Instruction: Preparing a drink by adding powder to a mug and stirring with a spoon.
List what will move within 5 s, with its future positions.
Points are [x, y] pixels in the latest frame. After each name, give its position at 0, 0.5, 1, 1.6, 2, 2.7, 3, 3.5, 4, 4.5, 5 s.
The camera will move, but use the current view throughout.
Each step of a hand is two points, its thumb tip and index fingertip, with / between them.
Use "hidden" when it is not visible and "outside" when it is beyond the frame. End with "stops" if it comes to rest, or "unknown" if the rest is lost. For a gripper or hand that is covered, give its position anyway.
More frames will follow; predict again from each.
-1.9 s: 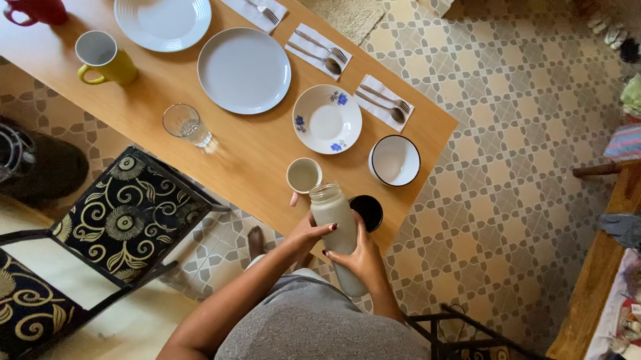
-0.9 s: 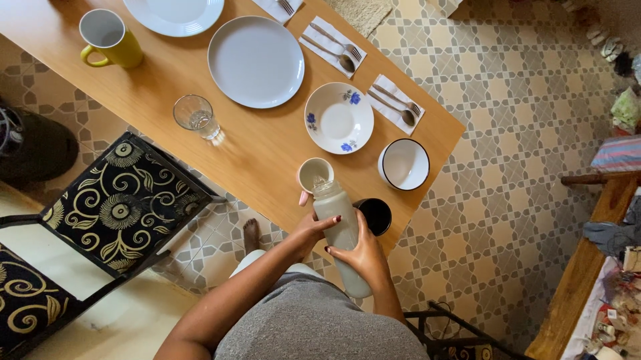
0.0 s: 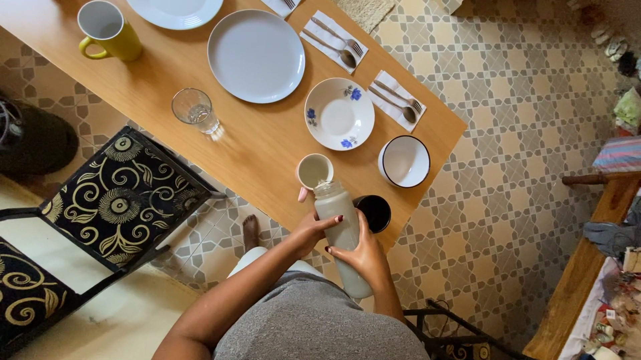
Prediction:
frosted water bottle: [343, 238] [343, 233] [372, 251] [392, 277] [390, 278] [390, 274] [394, 267] [387, 252] [325, 237] [330, 235] [386, 271]
left hand: [338, 216]/[337, 207] [343, 221]/[338, 199] [376, 244]/[367, 217] [397, 265]/[388, 244] [394, 263]/[383, 244] [394, 262]/[387, 242] [397, 265]/[387, 232] [316, 205]/[316, 198] [295, 202]/[304, 199] [303, 236]/[319, 209] [337, 277]/[346, 244]
right hand: [328, 251]/[358, 208] [329, 249]/[359, 205] [356, 268]/[389, 229] [377, 291]/[412, 256] [376, 292]/[411, 257] [376, 289]/[412, 253] [375, 285]/[407, 247] [365, 276]/[400, 235] [310, 268]/[338, 218] [304, 257]/[348, 221] [354, 278]/[379, 261]

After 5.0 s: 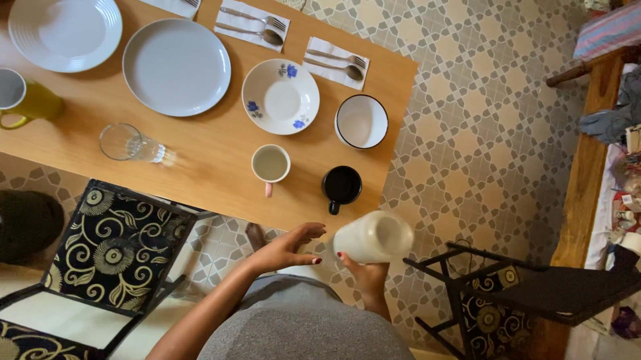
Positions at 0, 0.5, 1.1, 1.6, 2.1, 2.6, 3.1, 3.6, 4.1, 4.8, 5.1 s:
frosted water bottle: [371, 239] [401, 226] [314, 225] [282, 229] [223, 202] [173, 180] [171, 182] stops
left hand: [318, 262]/[322, 226] [329, 255]/[326, 224] [272, 239]/[266, 206] [288, 212]/[287, 196] [237, 210]/[246, 189] [160, 192]/[170, 164] [161, 183]/[175, 165] [160, 184]/[176, 166] [157, 184]/[175, 167] [158, 184]/[176, 168] [152, 184]/[170, 165]
right hand: [341, 256]/[362, 231] [380, 238]/[406, 215] [316, 243]/[336, 204] [254, 255]/[277, 226] [200, 234]/[232, 189] [163, 211]/[185, 157] [153, 204]/[175, 151] [148, 205]/[166, 151] [150, 206]/[167, 155] [155, 207]/[173, 150] [155, 206]/[173, 150]

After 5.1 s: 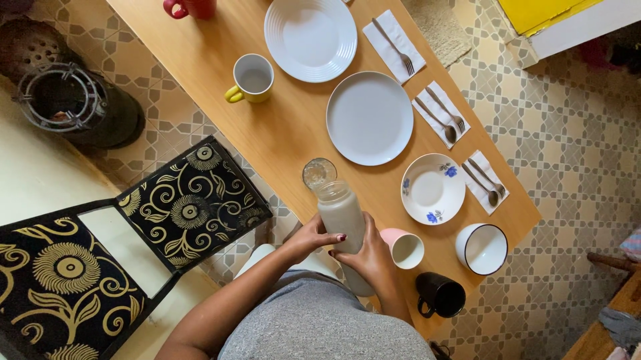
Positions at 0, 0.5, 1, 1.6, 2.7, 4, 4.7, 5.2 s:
frosted water bottle: [346, 234] [346, 235] [344, 230] [344, 236] [341, 230] [343, 265] [341, 238] [343, 237]
left hand: [343, 237]/[340, 210] [340, 235]/[339, 211] [341, 236]/[337, 209] [341, 237]/[340, 212] [340, 242]/[336, 206] [337, 281]/[342, 238] [339, 235]/[341, 214] [337, 228]/[341, 215]
right hand: [332, 255]/[363, 212] [331, 255]/[363, 211] [330, 252]/[364, 210] [329, 255]/[362, 213] [326, 254]/[363, 213] [319, 286]/[361, 256] [327, 258]/[363, 217] [326, 257]/[365, 214]

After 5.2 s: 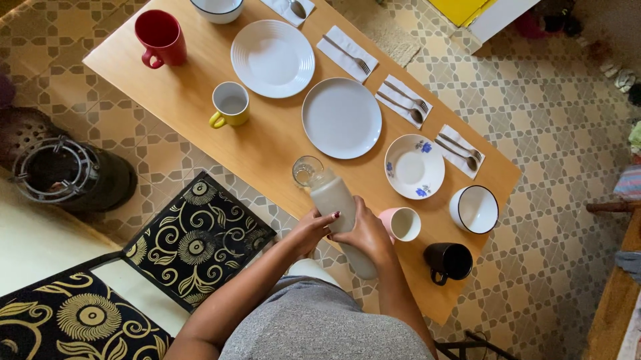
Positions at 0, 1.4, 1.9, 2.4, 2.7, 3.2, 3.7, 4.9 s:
frosted water bottle: [343, 221] [335, 218] [344, 229] [356, 241] [380, 253] [413, 284] [447, 319] [461, 331]
left hand: [335, 213]/[337, 205] [334, 217]/[332, 201] [343, 240]/[339, 213] [355, 254]/[350, 227] [380, 265]/[373, 235] [413, 293]/[408, 262] [447, 324]/[437, 301] [460, 331]/[450, 315]
right hand: [331, 240]/[357, 195] [324, 239]/[350, 198] [328, 252]/[358, 216] [341, 264]/[375, 231] [365, 275]/[402, 243] [398, 299]/[431, 275] [436, 329]/[467, 312] [452, 336]/[479, 318]

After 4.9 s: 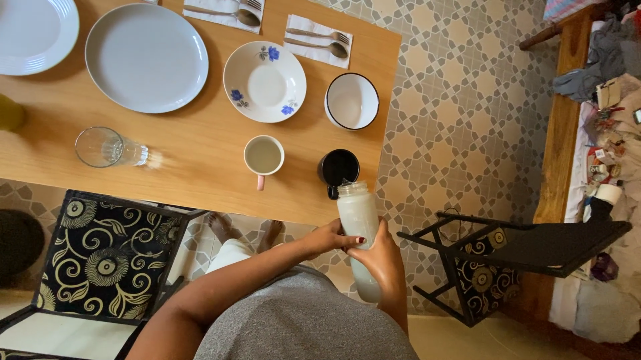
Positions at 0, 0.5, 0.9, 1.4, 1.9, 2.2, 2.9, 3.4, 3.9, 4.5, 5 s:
frosted water bottle: [362, 239] [359, 240] [359, 240] [359, 238] [359, 230] [359, 229] [317, 212] [300, 206] [295, 206] stops
left hand: [359, 240]/[357, 225] [358, 240]/[356, 228] [358, 238]/[357, 226] [357, 237]/[356, 224] [358, 235]/[355, 215] [357, 235]/[351, 212] [317, 221]/[313, 197] [299, 211]/[303, 199] [290, 210]/[298, 195] stops
right hand: [346, 251]/[375, 218] [346, 253]/[372, 223] [347, 253]/[374, 221] [346, 251]/[374, 217] [347, 247]/[378, 209] [347, 245]/[375, 209] [308, 233]/[333, 185] [288, 226]/[316, 177] [278, 226]/[311, 178] [275, 229]/[310, 181] [274, 230]/[309, 182]

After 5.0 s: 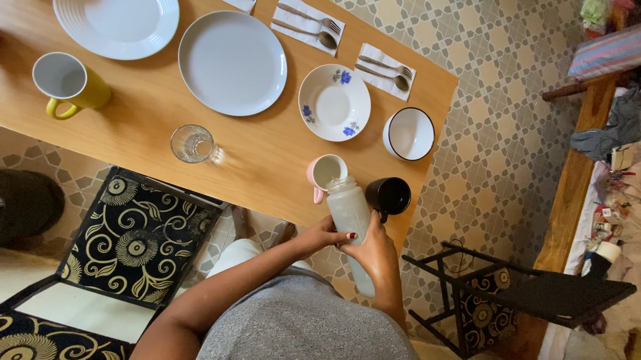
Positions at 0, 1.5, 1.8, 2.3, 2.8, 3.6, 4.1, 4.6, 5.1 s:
frosted water bottle: [354, 232] [319, 211] [290, 201] [249, 185] [245, 177] [239, 172] [255, 178] [318, 204] [409, 264]
left hand: [351, 235]/[352, 218] [316, 225]/[315, 198] [290, 216]/[286, 190] [251, 199]/[249, 179] [245, 189]/[252, 178] [243, 189]/[246, 170] [259, 203]/[256, 174] [314, 234]/[313, 198] [403, 289]/[399, 252]
right hand: [337, 248]/[373, 208] [303, 233]/[335, 191] [281, 229]/[308, 176] [247, 216]/[262, 156] [236, 208]/[252, 152] [233, 204]/[250, 143] [251, 212]/[277, 159] [304, 236]/[339, 193] [397, 291]/[435, 261]

